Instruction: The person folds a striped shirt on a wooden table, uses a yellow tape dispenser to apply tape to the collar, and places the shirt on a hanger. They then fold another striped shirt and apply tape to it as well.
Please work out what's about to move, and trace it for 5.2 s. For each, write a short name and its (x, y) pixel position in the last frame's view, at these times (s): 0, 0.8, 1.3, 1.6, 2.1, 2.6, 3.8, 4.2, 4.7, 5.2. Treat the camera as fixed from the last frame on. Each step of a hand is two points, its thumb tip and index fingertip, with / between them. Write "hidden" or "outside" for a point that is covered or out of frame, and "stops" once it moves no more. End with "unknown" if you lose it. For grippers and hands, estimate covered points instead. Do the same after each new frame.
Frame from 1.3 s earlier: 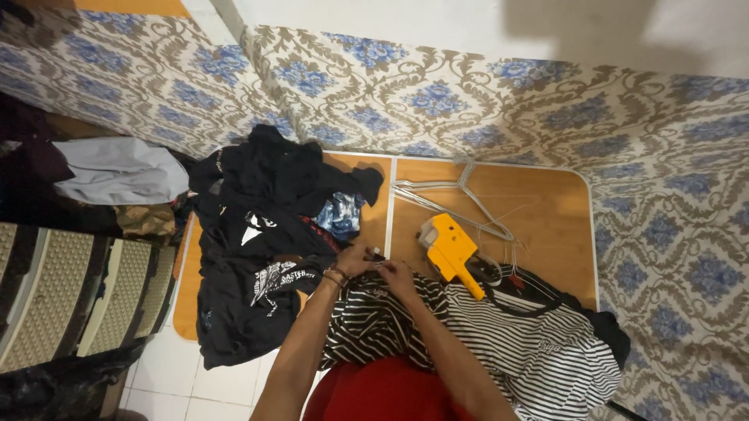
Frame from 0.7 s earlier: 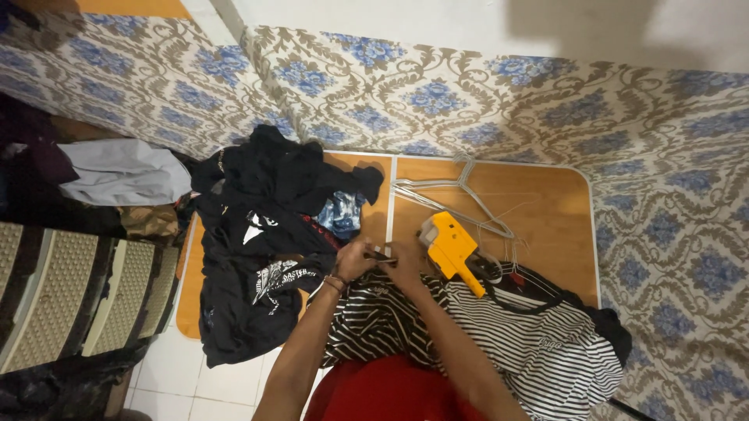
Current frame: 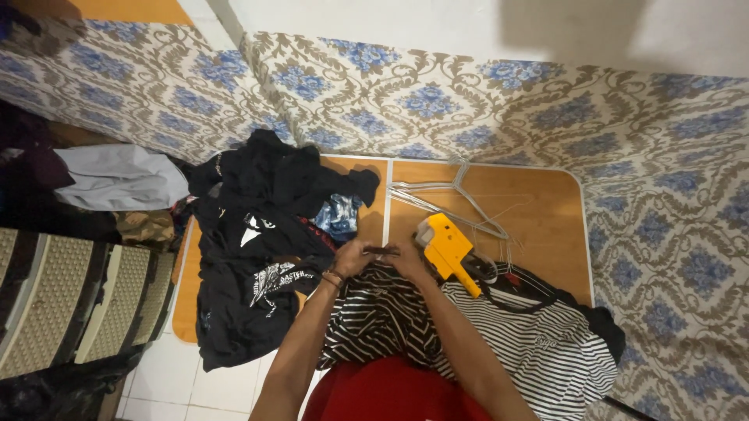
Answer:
right hand: (382, 258)/(383, 250) (388, 255)/(386, 242) (387, 255)/(386, 244) (388, 258)/(385, 246) (386, 260)/(385, 247) (430, 240)/(433, 232) (494, 229)/(493, 225) (485, 235)/(485, 224) (497, 232)/(492, 225) (518, 227)/(510, 214)

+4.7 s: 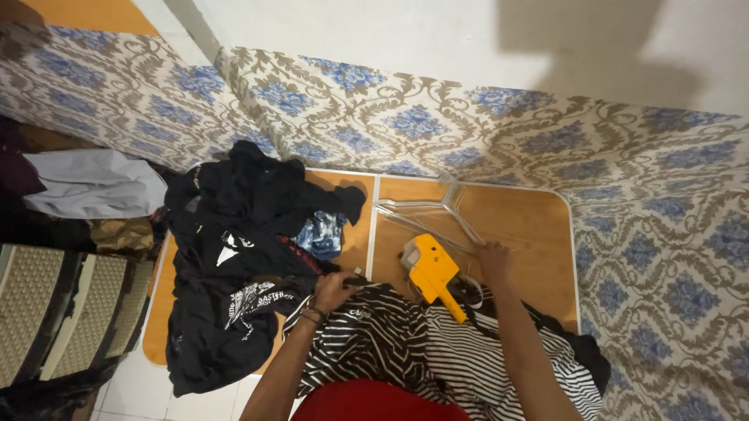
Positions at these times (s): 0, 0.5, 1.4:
thin plastic tag string: hidden (526, 241) (492, 227)
right hand: (486, 257)/(482, 248) (507, 252)/(500, 239) (507, 242)/(505, 232)

